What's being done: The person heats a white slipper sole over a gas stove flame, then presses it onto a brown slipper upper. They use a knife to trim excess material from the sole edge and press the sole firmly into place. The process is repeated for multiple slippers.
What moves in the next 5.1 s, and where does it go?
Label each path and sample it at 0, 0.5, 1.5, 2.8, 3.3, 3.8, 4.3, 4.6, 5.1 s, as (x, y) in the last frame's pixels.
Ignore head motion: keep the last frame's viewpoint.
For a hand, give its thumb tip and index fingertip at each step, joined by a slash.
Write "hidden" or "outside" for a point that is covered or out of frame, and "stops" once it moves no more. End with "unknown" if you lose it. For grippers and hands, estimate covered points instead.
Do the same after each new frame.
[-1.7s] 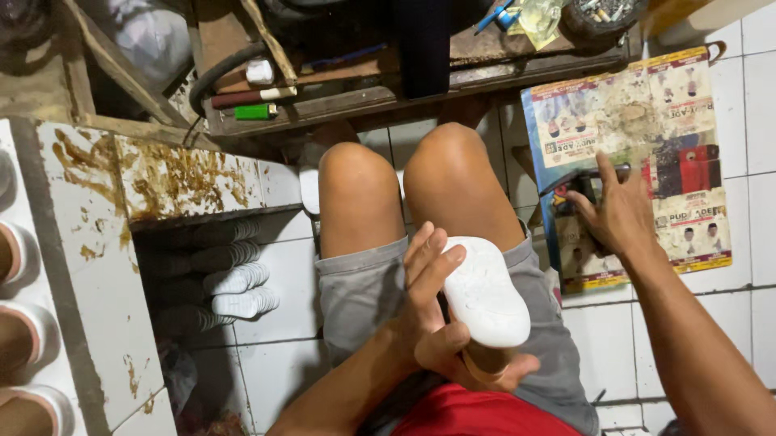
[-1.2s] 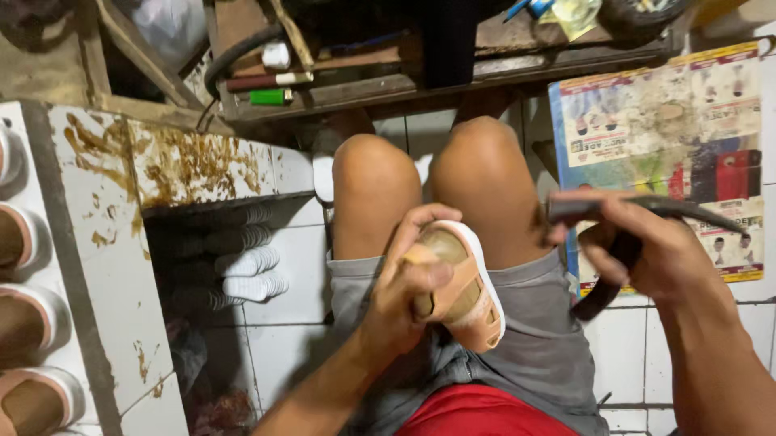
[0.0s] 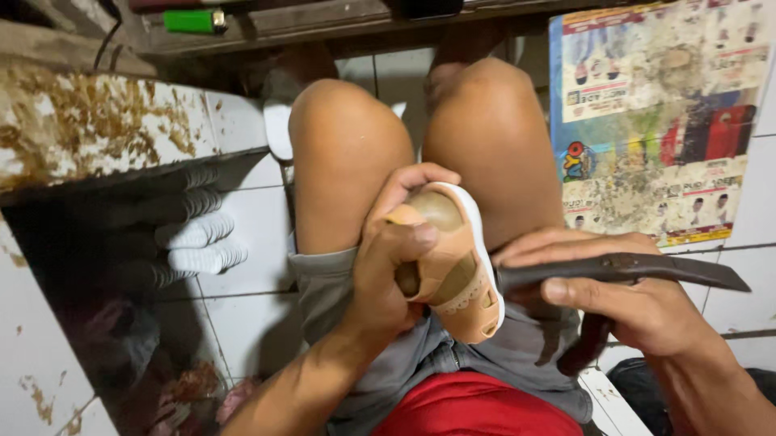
tan sandal with white sole on a last: (451, 264) (456, 257) (467, 277) (462, 275) (459, 262) (459, 265) (452, 252) (450, 252) (455, 262)
black cobbler's hammer: (612, 279) (621, 324) (625, 220) (644, 286) (632, 343) (634, 344) (615, 339) (620, 318) (624, 292)
left hand: (419, 233)/(451, 180) (403, 215)/(433, 169) (498, 319)/(473, 248) (472, 239)/(473, 225) (475, 225)/(474, 219) (463, 219)/(474, 218) (477, 232)/(462, 205) (472, 235)/(459, 208) (479, 248)/(464, 220)
right hand: (550, 297)/(517, 275) (572, 320)/(531, 291) (594, 240)/(534, 236) (559, 294)/(530, 262) (544, 319)/(531, 277) (556, 333)/(537, 297) (530, 321)/(510, 275) (544, 306)/(524, 272) (555, 283)/(538, 248)

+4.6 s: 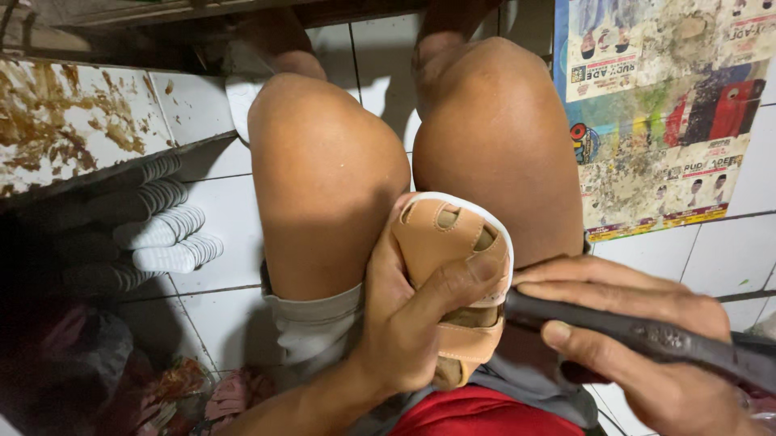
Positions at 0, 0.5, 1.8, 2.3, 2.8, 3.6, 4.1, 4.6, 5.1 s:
tan sandal with white sole on a last: (458, 279) (464, 289) (497, 289) (488, 288) (404, 256) (409, 196) (411, 207) (468, 232) (442, 266)
black cobbler's hammer: (643, 339) (653, 315) (698, 227) (688, 277) (650, 294) (633, 310) (644, 299) (657, 280) (641, 308)
left hand: (485, 262)/(465, 223) (494, 276)/(471, 236) (530, 322)/(506, 276) (522, 318)/(499, 273) (412, 336)/(280, 135) (436, 197)/(333, 111) (460, 231)/(347, 142) (522, 294)/(436, 149) (428, 265)/(433, 172)
right hand: (558, 325)/(534, 285) (573, 303)/(552, 262) (595, 289)/(543, 263) (585, 304)/(541, 274) (638, 275)/(566, 239) (579, 289)/(532, 248) (566, 302)/(524, 273) (581, 305)/(544, 274) (550, 311)/(525, 277)

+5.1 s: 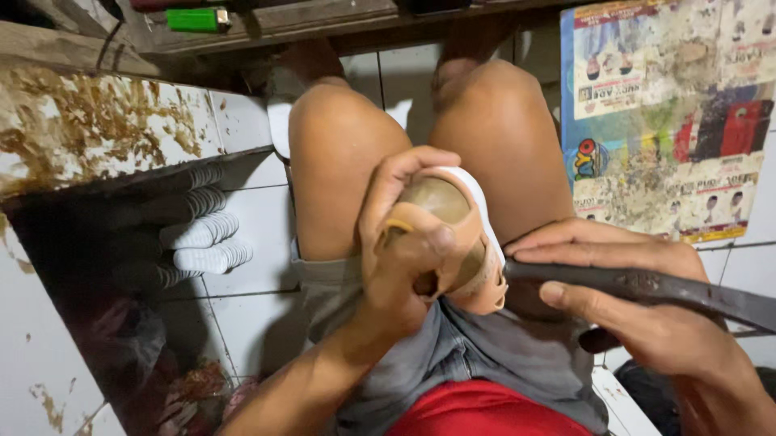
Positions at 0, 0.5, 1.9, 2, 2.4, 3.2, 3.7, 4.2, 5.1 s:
tan sandal with white sole on a last: (449, 240) (457, 239) (459, 237) (475, 252) (548, 276) (570, 335) (565, 360) (603, 217) (641, 186)
black cobbler's hammer: (633, 288) (634, 244) (669, 201) (667, 188) (630, 177) (643, 194) stops
left hand: (435, 233)/(443, 162) (463, 243)/(473, 181) (493, 258)/(482, 181) (500, 308)/(482, 176) (585, 390)/(546, 199) (610, 434)/(618, 300) outside/(625, 332) (640, 225)/(650, 172) (610, 255)/(643, 139)
right hand: (551, 296)/(529, 266) (546, 269)/(514, 243) (566, 230)/(537, 208) (600, 197)/(563, 181) (615, 170)/(636, 144) (566, 406)/(600, 226) (566, 425)/(576, 261) (591, 313)/(738, 255) (616, 211)/(633, 129)

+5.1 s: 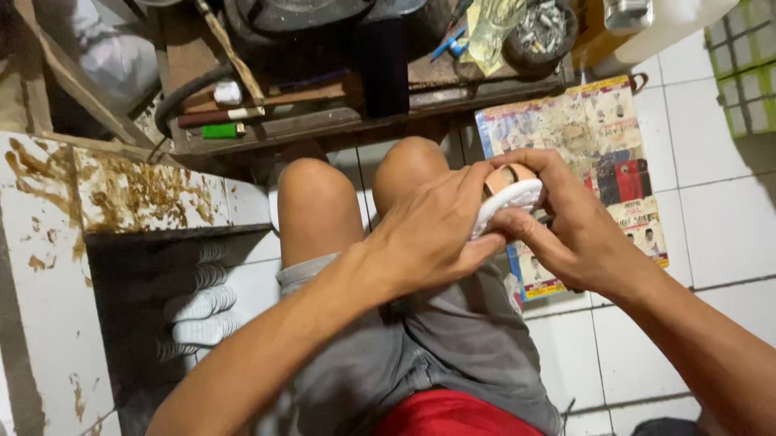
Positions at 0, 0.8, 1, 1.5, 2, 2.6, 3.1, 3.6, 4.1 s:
tan sandal with white sole on a last: (507, 200) (401, 255) (403, 251) (462, 294) (464, 283) (535, 223) (611, 218) (610, 218) (590, 134)
left hand: (497, 247)/(495, 169) (388, 262)/(349, 211) (408, 272)/(352, 209) (469, 315)/(419, 249) (479, 298)/(419, 262) (510, 267)/(451, 188) (508, 254)/(509, 221) (505, 253)/(506, 227) (515, 164)/(512, 144)
right hand: (499, 219)/(498, 168) (460, 268)/(426, 229) (461, 266)/(432, 230) (486, 368)/(484, 253) (502, 358)/(470, 267) (576, 240)/(544, 241) (634, 218)/(619, 226) (607, 232)/(629, 228) (601, 183)/(572, 159)

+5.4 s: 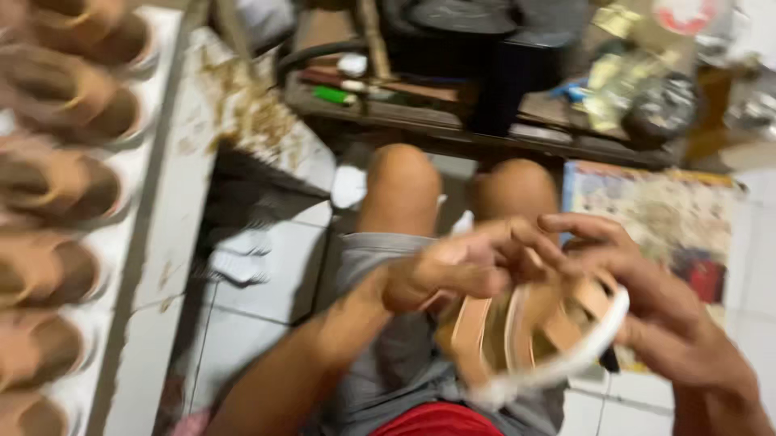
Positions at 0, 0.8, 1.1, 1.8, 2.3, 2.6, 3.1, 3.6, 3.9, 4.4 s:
tan sandal with white sole on a last: (540, 333) outside outside outside outside hidden hidden hidden hidden hidden
tan soleless sandal upper on a last: hidden outside outside outside (279, 230) (484, 137) (611, 165) (620, 184) (611, 172) (607, 136)
left hand: (520, 318)/(568, 247) outside outside outside (95, 283)/(165, 197) (363, 164)/(365, 154) (355, 188)/(333, 178) (352, 179)/(341, 168) (357, 170)/(338, 154) (353, 182)/(349, 181)
right hand: (582, 308)/(565, 260) (315, 368)/(268, 331) (347, 317)/(304, 312) (210, 387)/(156, 350) (257, 284)/(239, 202) (508, 74)/(441, 104) (622, 96)/(566, 114) (624, 101)/(574, 117) (621, 99)/(574, 114) (643, 82)/(585, 92)

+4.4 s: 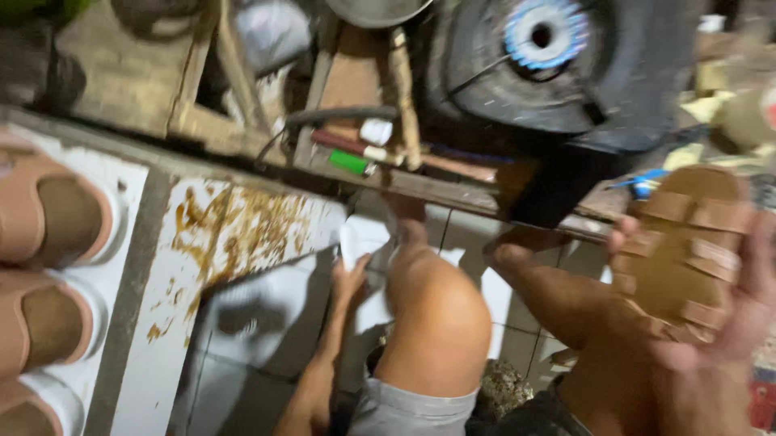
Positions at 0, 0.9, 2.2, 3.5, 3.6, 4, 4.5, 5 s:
tan soleless sandal upper on a last: (681, 254) (626, 228) (587, 218) (568, 22) outside (566, 54) (582, 68) outside
white slipper sole: (361, 239) outside (532, 2) outside outside outside outside outside
left hand: (366, 243)/(361, 236) (566, 17)/outside (527, 53)/outside (504, 22)/outside outside outside outside outside
right hand: (760, 233)/(668, 211) (729, 208)/(651, 182) (671, 186)/(592, 171) outside outside (529, 27)/(563, 8) (537, 40)/(580, 26) outside

